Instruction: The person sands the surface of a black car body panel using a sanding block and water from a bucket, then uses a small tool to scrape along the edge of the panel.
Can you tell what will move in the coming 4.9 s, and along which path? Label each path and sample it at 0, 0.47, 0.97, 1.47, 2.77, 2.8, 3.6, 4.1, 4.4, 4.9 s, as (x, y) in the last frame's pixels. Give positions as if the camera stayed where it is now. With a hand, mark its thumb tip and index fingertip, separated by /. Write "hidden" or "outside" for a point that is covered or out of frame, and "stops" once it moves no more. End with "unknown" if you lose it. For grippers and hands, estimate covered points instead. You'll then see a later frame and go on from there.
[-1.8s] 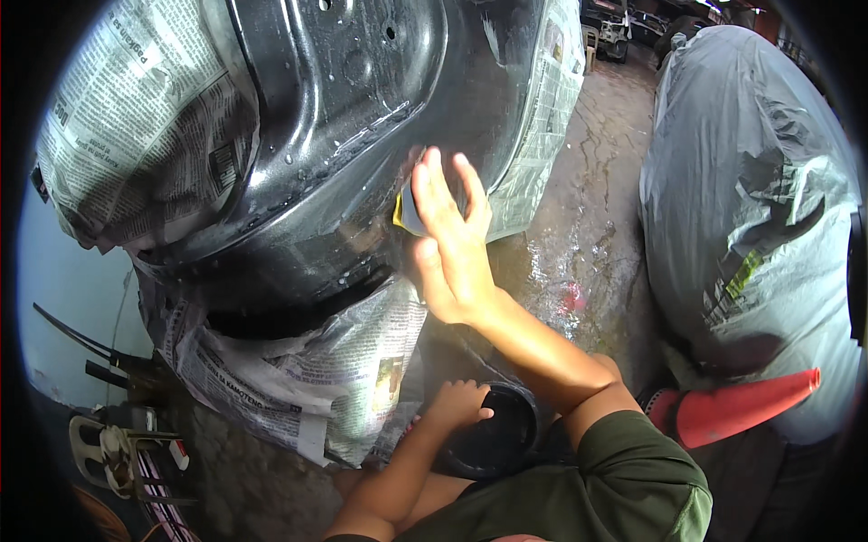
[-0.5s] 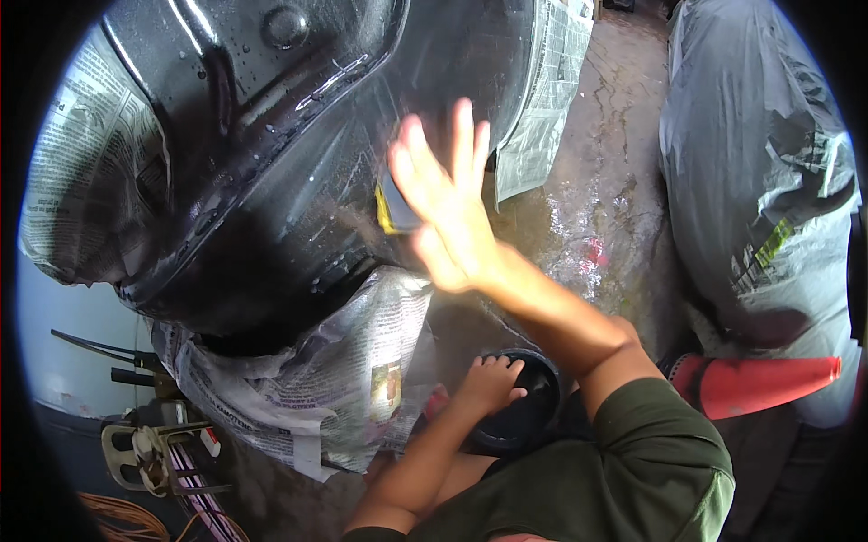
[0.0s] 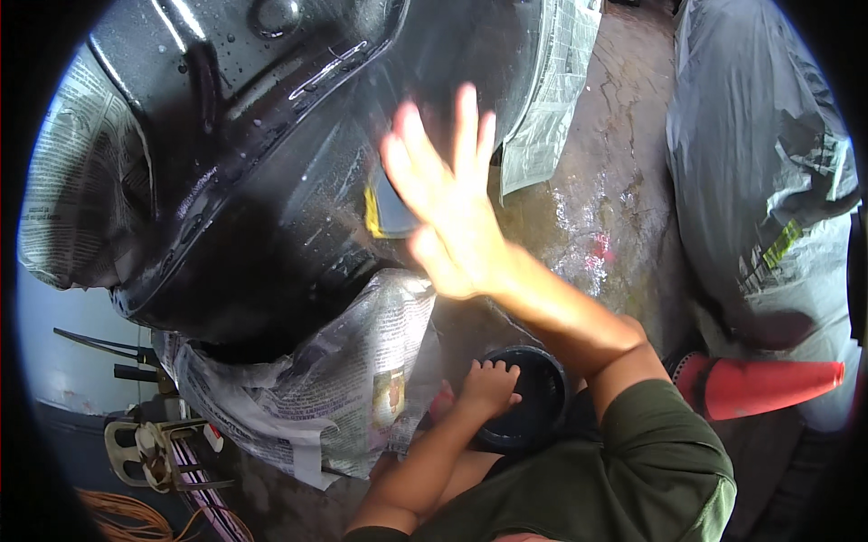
sandpaper-wrapped sanding block: (391, 201) (408, 113) (411, 91) (430, 76) (449, 100) (446, 107) (443, 101) (338, 213) (345, 178) (458, 131)
left hand: (517, 401)/(512, 372) (526, 396)/(521, 366) (528, 395)/(524, 366) (528, 395)/(524, 367) (520, 393)/(514, 368) (521, 391)/(516, 365) (526, 392)/(519, 363) (518, 392)/(512, 362) (515, 393)/(509, 365) (524, 378)/(518, 353)
right hand: (405, 245)/(375, 145) (397, 193)/(386, 83) (404, 188)/(377, 86) (428, 164)/(416, 66) (446, 183)/(403, 91) (460, 173)/(416, 83) (443, 161)/(396, 76) (372, 260)/(301, 164) (371, 238)/(309, 123) (467, 171)/(452, 89)

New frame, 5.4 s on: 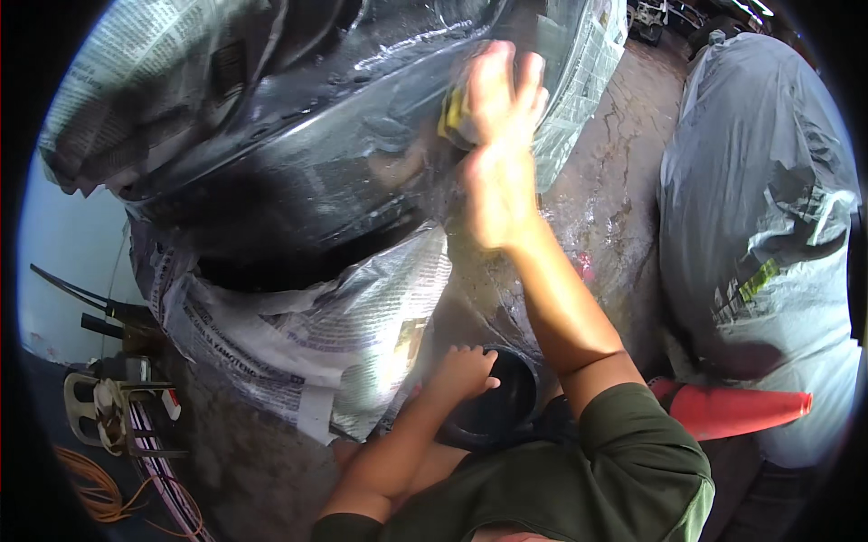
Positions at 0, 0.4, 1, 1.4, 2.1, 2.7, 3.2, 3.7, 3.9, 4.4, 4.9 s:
sandpaper-wrapped sanding block: (458, 112) (483, 89) (469, 95) (458, 139) hidden hidden (459, 259) (485, 378) (481, 379) (474, 385) (463, 133)
left hand: (493, 389)/(486, 363) (495, 380)/(491, 352) (490, 389)/(484, 360) (484, 387)/(477, 360) (431, 154)/(485, 59) (440, 151)/(496, 51) (421, 148)/(494, 38) (508, 41)/outside (483, 115)/(523, 64) (450, 173)/(494, 94) (219, 207)/(170, 113)
right hand: (473, 166)/(464, 64) (493, 140)/(486, 54) (484, 154)/(483, 61) (478, 176)/(479, 88) (455, 377)/(447, 376) (476, 382)/(471, 375) (457, 257)/(439, 235) (479, 374)/(472, 360) (480, 380)/(470, 362) (472, 385)/(466, 373) (464, 182)/(488, 113)

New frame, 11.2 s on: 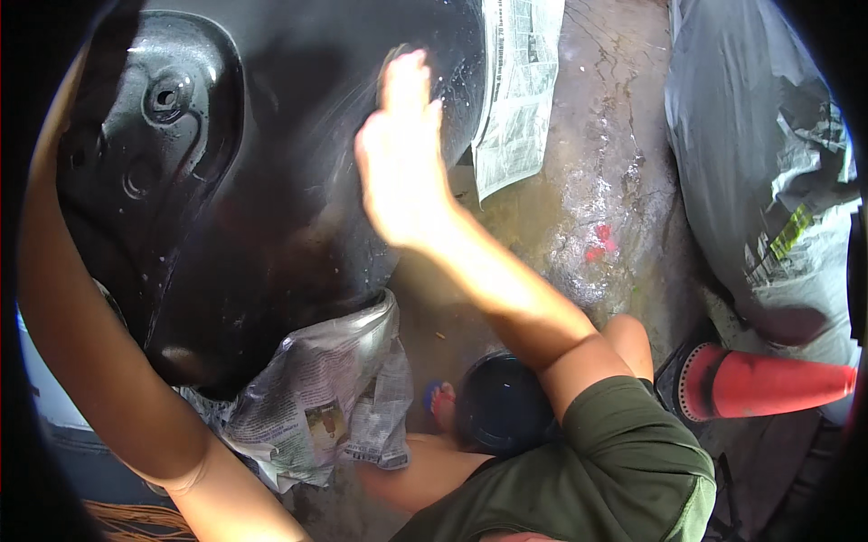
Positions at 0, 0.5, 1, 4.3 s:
sandpaper-wrapped sanding block: (393, 79) (290, 139) (420, 35) (342, 153)
right hand: (334, 165)/(375, 87) (297, 169)/(323, 71) (348, 124)/(388, 42) (346, 211)/(358, 116)

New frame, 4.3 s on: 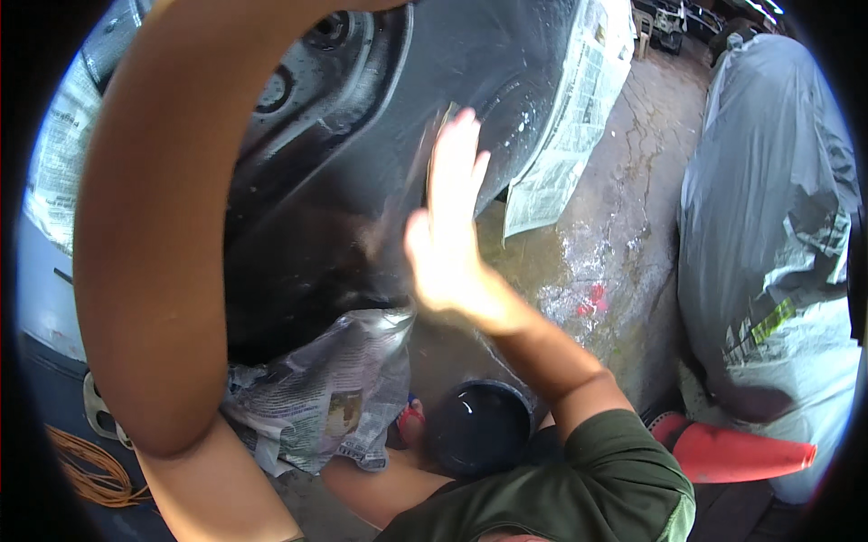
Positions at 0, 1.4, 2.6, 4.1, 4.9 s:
sandpaper-wrapped sanding block: (438, 152) (502, 67) (468, 22) (541, 86) (415, 132)
right hand: (424, 206)/(463, 124) (453, 109)/(509, 51) (401, 66)/outside (511, 104)/(549, 79) (415, 145)/(463, 96)

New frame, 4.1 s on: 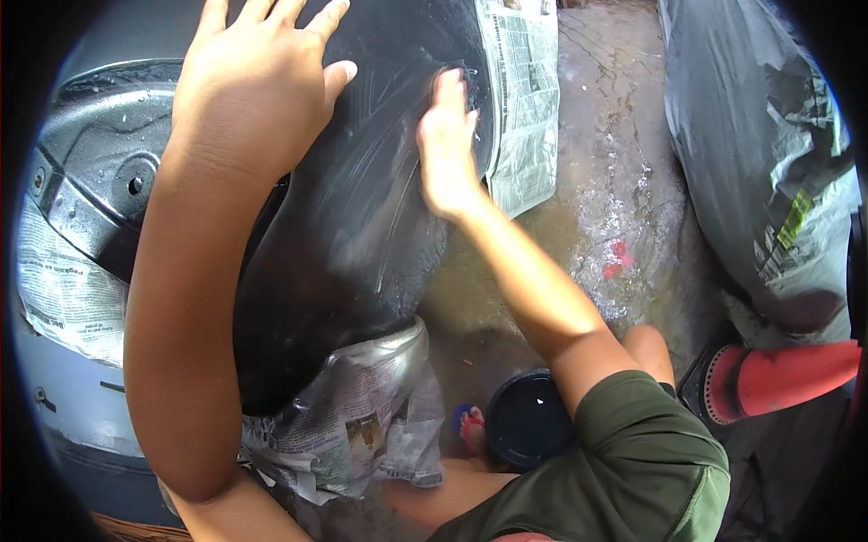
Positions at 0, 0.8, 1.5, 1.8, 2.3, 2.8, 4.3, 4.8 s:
sandpaper-wrapped sanding block: (442, 88) (351, 181) (350, 86) (332, 118) (490, 391) (529, 406) (535, 407) (544, 399)
left hand: (345, 65)/outside (307, 53)/(301, 6) (264, 13)/outside (266, 31)/outside (394, 161)/(391, 70) (338, 105)/(321, 19) (418, 139)/(404, 66) (351, 207)/(343, 110)
right hand: (421, 119)/(450, 77) (356, 193)/(379, 130) (333, 162)/(351, 76) (327, 192)/(326, 106) (491, 375)/(470, 374) (535, 394)/(528, 393) (535, 396)/(526, 394) (547, 390)/(535, 389)

